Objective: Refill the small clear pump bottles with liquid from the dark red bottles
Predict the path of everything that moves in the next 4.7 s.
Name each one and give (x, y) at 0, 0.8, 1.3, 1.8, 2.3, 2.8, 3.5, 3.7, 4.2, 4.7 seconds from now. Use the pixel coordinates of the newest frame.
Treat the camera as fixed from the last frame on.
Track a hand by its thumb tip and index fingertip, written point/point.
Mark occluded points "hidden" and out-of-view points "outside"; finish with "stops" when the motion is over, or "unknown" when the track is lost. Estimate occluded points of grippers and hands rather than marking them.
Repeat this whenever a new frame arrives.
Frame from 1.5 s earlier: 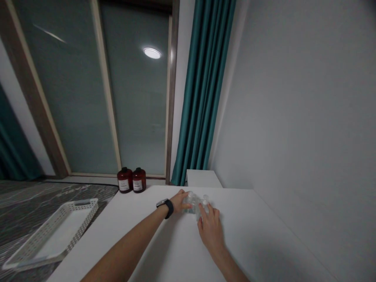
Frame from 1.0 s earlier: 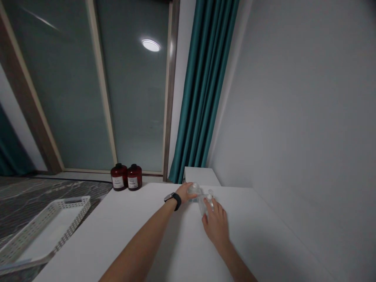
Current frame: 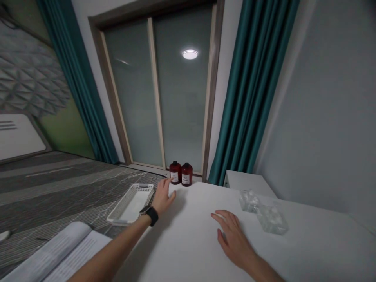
dark red bottle with white label: (187, 175) (190, 180) (217, 204) (221, 209) (220, 217) (215, 216) (218, 218) (218, 219) stops
dark red bottle with white label: (175, 173) (179, 177) (201, 186) (209, 183) stops
small black bottle cap: (187, 164) (190, 169) (220, 190) (224, 194) (221, 206) (231, 218) (232, 217) (233, 218) (237, 221) (236, 219)
left hand: (174, 191)/(174, 180) (182, 170)/(182, 169) (204, 180)/(204, 177) (200, 174)/(198, 168) (220, 214)/(215, 199) (217, 226)/(224, 209) (224, 231)/(224, 207) (227, 233)/(224, 209) stops
right hand: (223, 229)/(211, 215) (186, 173)/(187, 168) (214, 196)/(214, 187) (224, 196)/(219, 187) (231, 217)/(226, 205) (233, 220)/(228, 215) (235, 224)/(227, 222) (233, 223)/(231, 212) stops

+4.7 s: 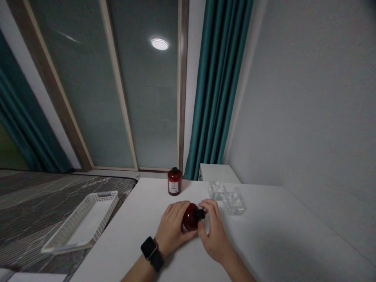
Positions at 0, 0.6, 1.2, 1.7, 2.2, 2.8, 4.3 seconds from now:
dark red bottle with white label: (188, 218) (183, 211) (182, 210) (183, 210) (183, 210) (173, 200) (173, 201)
small clear square bottle: (233, 203) (233, 203) (233, 203) (233, 203) (233, 203) (228, 212) (199, 232)
small black bottle cap: (200, 214) (210, 207) (205, 212) (251, 219) (256, 218) stops
white pump head with tube: (236, 193) (236, 193) (236, 193) (236, 193) (236, 193) (230, 203) (199, 219)
left hand: (196, 228)/(193, 206) (188, 216)/(181, 197) (185, 212)/(180, 194) (187, 211)/(181, 194) (188, 211)/(181, 194) (178, 200)/(167, 186) (200, 226)/(204, 219)
right hand: (201, 219)/(198, 207) (208, 208)/(203, 204) (206, 211)/(204, 211) (250, 220)/(248, 214) (251, 213)/(249, 206) (226, 217)/(230, 204) (199, 249)/(195, 212)

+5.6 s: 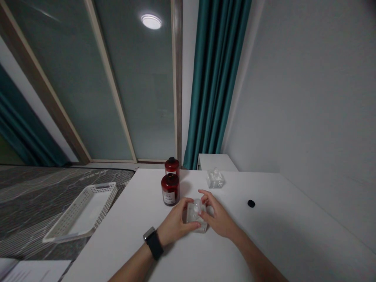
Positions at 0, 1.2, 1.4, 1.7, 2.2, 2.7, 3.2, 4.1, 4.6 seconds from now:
white pump head with tube: (198, 206) (199, 206) (199, 207) (199, 206) (199, 207) (214, 196) (217, 193) (216, 192) (214, 194)
right hand: (200, 211)/(198, 192) (206, 209)/(202, 189) (207, 209)/(202, 191) (199, 214)/(200, 190) (201, 216)/(198, 192) (211, 198)/(214, 186) (214, 192)/(217, 183) stops

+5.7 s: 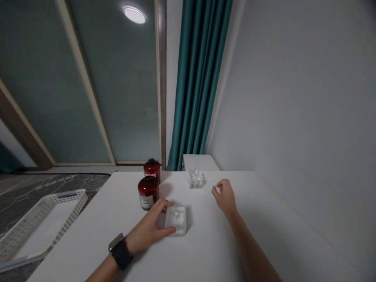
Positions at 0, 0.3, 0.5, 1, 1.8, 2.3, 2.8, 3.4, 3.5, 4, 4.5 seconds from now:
dark red bottle with white label: (149, 193) (149, 193) (149, 193) (149, 193) (149, 193) (148, 193) (156, 200) (160, 206) (160, 207) (159, 208) (160, 213)
small clear square bottle: (176, 220) (176, 220) (177, 221) (176, 220) (176, 221) (176, 221) (180, 215) (180, 211) (181, 211) (181, 210) (183, 205)
white pump head with tube: (216, 186) (214, 189) (213, 190) (212, 191) stops
left hand: (172, 228)/(174, 207) (172, 227)/(174, 208) (172, 228)/(175, 208) (172, 227)/(175, 208) (160, 212)/(165, 208) (155, 194)/(140, 180) (160, 206)/(154, 183) (167, 209)/(161, 190) (167, 210)/(161, 190) (163, 219)/(160, 191) (169, 217)/(159, 195)
right hand: (216, 186)/(219, 187) (213, 189)/(213, 188) (212, 189)/(212, 188) (213, 186)/(210, 183) (180, 224)/(176, 203) (178, 231)/(172, 207) (180, 222)/(176, 201) (177, 224)/(182, 200) (177, 223)/(182, 201) (176, 224)/(183, 197) (174, 217)/(187, 187)

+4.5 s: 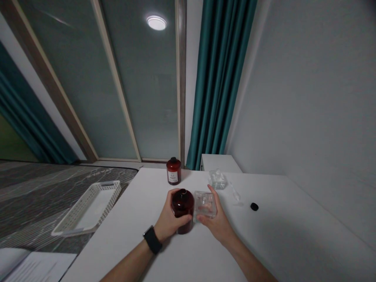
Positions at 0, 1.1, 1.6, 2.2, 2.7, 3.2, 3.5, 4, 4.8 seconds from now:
small clear square bottle: (205, 204) (205, 209) (207, 211) (209, 211) (213, 213) (214, 215) (215, 214) (214, 211) (212, 206)
left hand: (192, 214)/(181, 192) (186, 223)/(186, 192) (186, 224)/(187, 193) (190, 225)/(186, 193) (191, 229)/(188, 196) (192, 227)/(190, 197) (193, 226)/(190, 197) (193, 223)/(189, 195) (192, 221)/(187, 192)
right hand: (197, 215)/(208, 186) (200, 220)/(208, 185) (201, 221)/(205, 191) (201, 221)/(212, 201) (206, 220)/(215, 201) (208, 224)/(216, 204) (208, 221)/(215, 202) (207, 220)/(212, 199) (206, 216)/(208, 195)

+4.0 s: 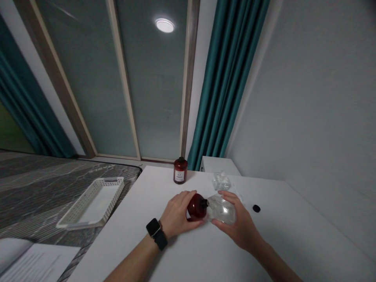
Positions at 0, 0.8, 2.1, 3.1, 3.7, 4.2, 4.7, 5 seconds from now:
small clear square bottle: (222, 209) (221, 204) (218, 201) (217, 198) (216, 198) stops
left hand: (201, 220)/(198, 193) (201, 218)/(196, 190) (200, 215)/(193, 189) stops
right hand: (215, 217)/(220, 198) (214, 213)/(217, 194) (213, 209)/(213, 189) (212, 208)/(211, 188) (212, 208)/(210, 187) (211, 208)/(208, 187) stops

